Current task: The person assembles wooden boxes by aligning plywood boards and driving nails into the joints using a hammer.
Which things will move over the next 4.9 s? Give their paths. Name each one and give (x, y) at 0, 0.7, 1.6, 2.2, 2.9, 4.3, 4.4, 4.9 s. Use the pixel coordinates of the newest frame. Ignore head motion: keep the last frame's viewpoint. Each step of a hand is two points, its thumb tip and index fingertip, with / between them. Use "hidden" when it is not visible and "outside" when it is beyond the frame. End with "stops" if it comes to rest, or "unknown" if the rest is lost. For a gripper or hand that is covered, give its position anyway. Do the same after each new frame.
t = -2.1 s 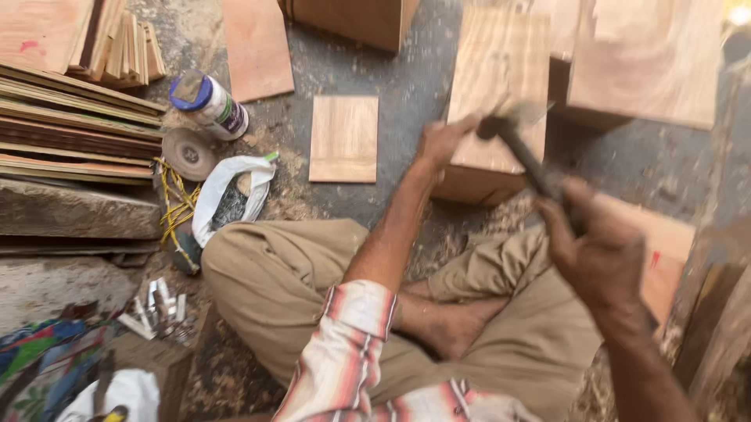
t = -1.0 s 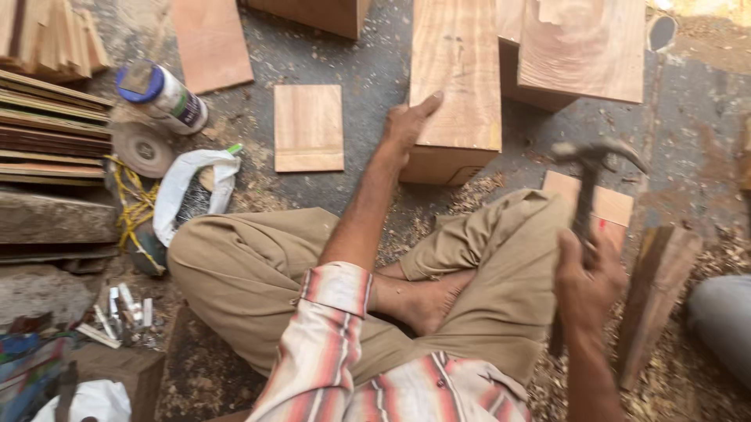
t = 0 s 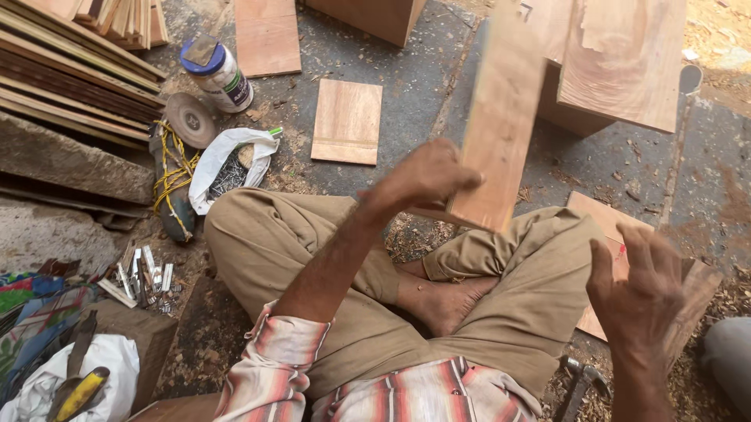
long plywood board with attached end panel: (499, 123) (499, 154) (478, 102) (614, 68) (537, 43) (433, 65) stops
small square plywood panel: (347, 121) (347, 121) (369, 97) (396, 157) (428, 139) (420, 154) stops
left hand: (477, 177)/(462, 185) (356, 84)/(355, 73) (362, 110)/(356, 103) (378, 145)/(386, 146) (392, 158)/(399, 144) (385, 137)/(382, 128) stops
right hand: (592, 241)/(622, 226) (504, 175)/(506, 180) (498, 143)/(494, 145) (616, 161)/(613, 124) (548, 111)/(542, 98) (468, 139)/(468, 130) (469, 140)/(469, 134) (470, 144)/(469, 140)

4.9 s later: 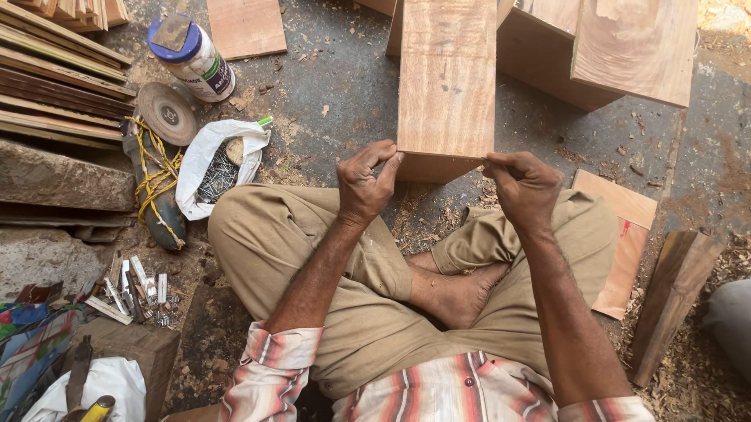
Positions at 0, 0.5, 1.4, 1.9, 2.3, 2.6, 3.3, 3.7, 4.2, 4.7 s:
claw hammer: (577, 362) (577, 362) (577, 362) (577, 362) (577, 362) (577, 362) (577, 362) (577, 362) (577, 362) (562, 375)
long plywood board with attached end panel: (447, 73) (439, 75) (448, 69) (432, 80) stops
left hand: (399, 155)/(394, 147) (392, 158)/(393, 158) (394, 155)/(395, 153) (289, 135)/(286, 121) (190, 154)/(180, 144) (189, 174)/(177, 160) (195, 167)/(185, 162) (200, 148)/(192, 143) (170, 233)/(156, 223) (413, 138)/(423, 130)
right hand: (491, 158)/(490, 155) (485, 162)/(484, 158) (491, 160)/(487, 158) (454, 198)/(477, 173) (421, 228)/(430, 206) (424, 225)/(431, 205) (440, 223)/(447, 203) (438, 228)/(445, 208) (446, 233)/(449, 214) (547, 370)/(570, 389)

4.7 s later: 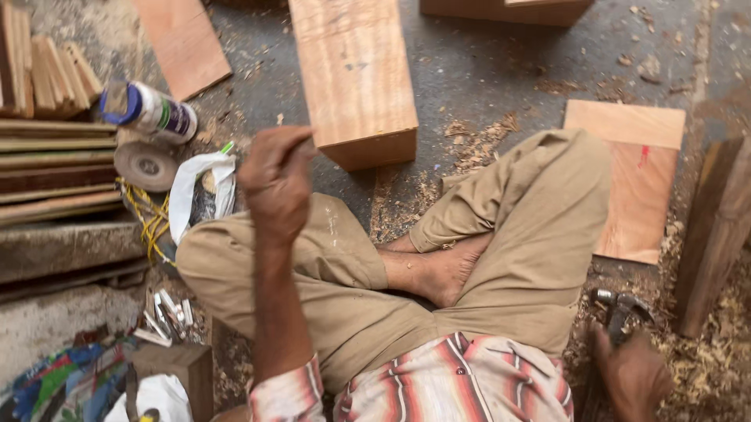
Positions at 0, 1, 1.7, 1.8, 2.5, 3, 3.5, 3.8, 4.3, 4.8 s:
claw hammer: (613, 331) (466, 144) (434, 146) (435, 157) (444, 149) (458, 156) (518, 101) (455, 159) (443, 175) (428, 162)
small square plywood panel: (371, 150) (371, 150) (371, 150) (371, 150) (383, 147) (384, 149) (391, 151) (396, 153) (392, 160) (388, 160)
left hand: (305, 141)/(310, 131) (374, 134)/(370, 112) (372, 127)/(370, 110) (373, 133)/(371, 113) (376, 137)/(382, 117) (378, 138)/(382, 119) (386, 142)/(363, 93) (387, 144)/(359, 94) (368, 157)/(359, 102) (365, 166)/(360, 103)
right hand: (594, 327)/(629, 344) (472, 172)/(482, 164) (451, 165)/(467, 138) (446, 176)/(455, 148) (449, 153)/(443, 160) (456, 168)/(450, 177) (531, 161)/(527, 148) (458, 185)/(470, 163) (447, 185)/(458, 157) (445, 177)/(456, 151)

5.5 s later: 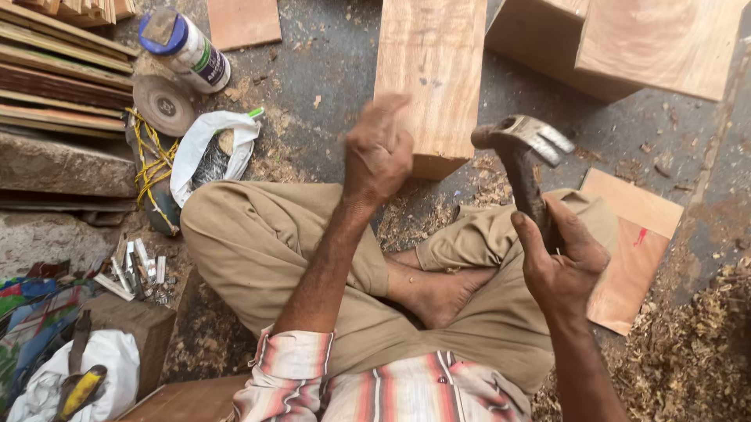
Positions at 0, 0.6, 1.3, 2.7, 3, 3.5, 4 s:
claw hammer: (524, 188) (510, 201) (515, 170) (540, 235) (518, 229) (530, 231) (528, 240)
left hand: (397, 134)/(400, 99) (420, 113)/(405, 129) (418, 115)/(413, 119) (221, 144)/(206, 129) (227, 133)/(225, 132) (238, 141)/(226, 133) (242, 141)/(245, 146)
right hand: (521, 219)/(542, 197) (529, 204)/(526, 201) (536, 196)/(545, 175) (526, 234)/(532, 239) (503, 238)/(510, 232) (513, 239)/(520, 236) (508, 249)/(516, 244)

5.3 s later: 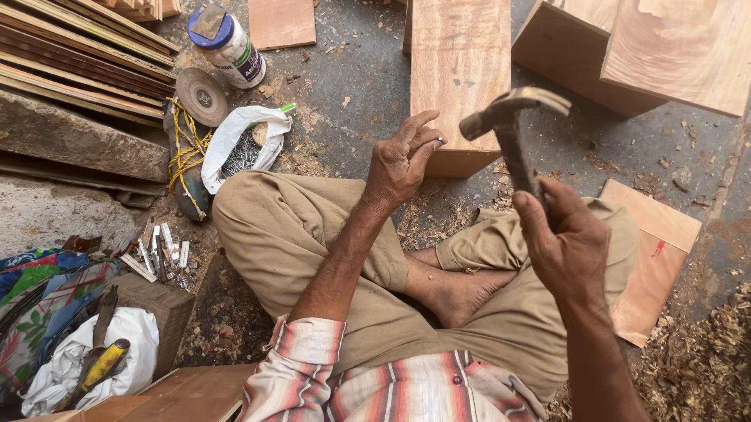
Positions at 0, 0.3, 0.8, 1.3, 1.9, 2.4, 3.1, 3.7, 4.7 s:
claw hammer: (520, 164) (496, 178) (503, 175) (492, 178) (508, 166) (603, 140) (508, 153) (551, 120) (620, 390)
long plywood board with attached end panel: (460, 68) (460, 68) (460, 68) (460, 68) (460, 66) (456, 67) (463, 50) (473, 53) (465, 49)
left hand: (435, 143)/(433, 114) (436, 146)/(434, 119) (432, 149)/(430, 126) (432, 143)/(432, 122) (423, 148)/(422, 134) (422, 149)/(422, 137) (424, 138)/(426, 131) (428, 147)/(430, 136) (454, 141)/(443, 135)
right hand: (520, 198)/(526, 180) (493, 195)/(507, 174) (499, 195)/(519, 170) (492, 194)/(504, 172) (509, 189)/(525, 171) (595, 179)/(603, 156) (501, 166)/(513, 150) (543, 162)/(552, 152) (583, 367)/(604, 367)

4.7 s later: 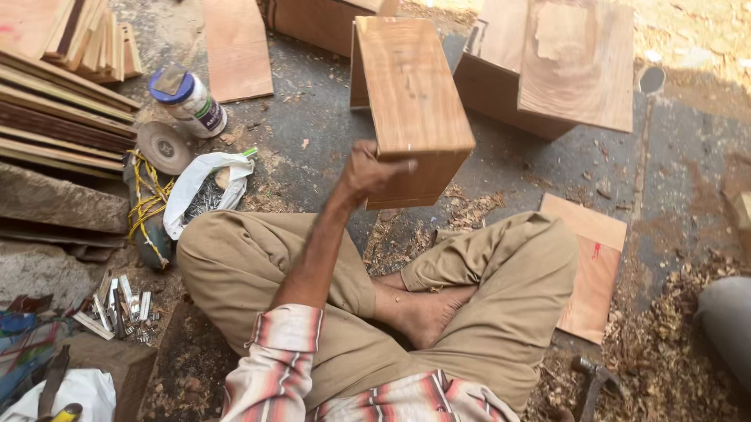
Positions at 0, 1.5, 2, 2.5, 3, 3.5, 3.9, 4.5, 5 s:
long plywood board with attached end panel: (413, 87) (381, 115) (381, 115) (381, 115) (381, 115) (381, 115) (381, 115) (381, 115) hidden
small square plywood panel: (417, 179) (414, 156) (414, 156) (414, 156) (414, 156) (414, 156) (395, 187) (362, 179) (362, 179)
pinkish rectangular plywood board: (237, 49) (237, 49) (237, 49) (234, 44) outside (228, 86) (280, 131) (386, 82) (379, 86)
left hand: (412, 164)/(401, 160) (295, 190)/(291, 171) (265, 116)/(247, 103) (275, 73)/(212, 58) (213, 41)/(252, 41) (253, 201)/(299, 158) (306, 189)/(305, 183) (360, 97)/(364, 92) (377, 114)/(383, 116)
right hand: (557, 364)/(575, 362) (444, 228)/(446, 221) (375, 238)/(407, 197) (377, 233)/(406, 196) (373, 231)/(404, 191) (430, 187)/(462, 152) (409, 191)/(409, 180) (416, 197)/(424, 180) (421, 173)/(429, 157)

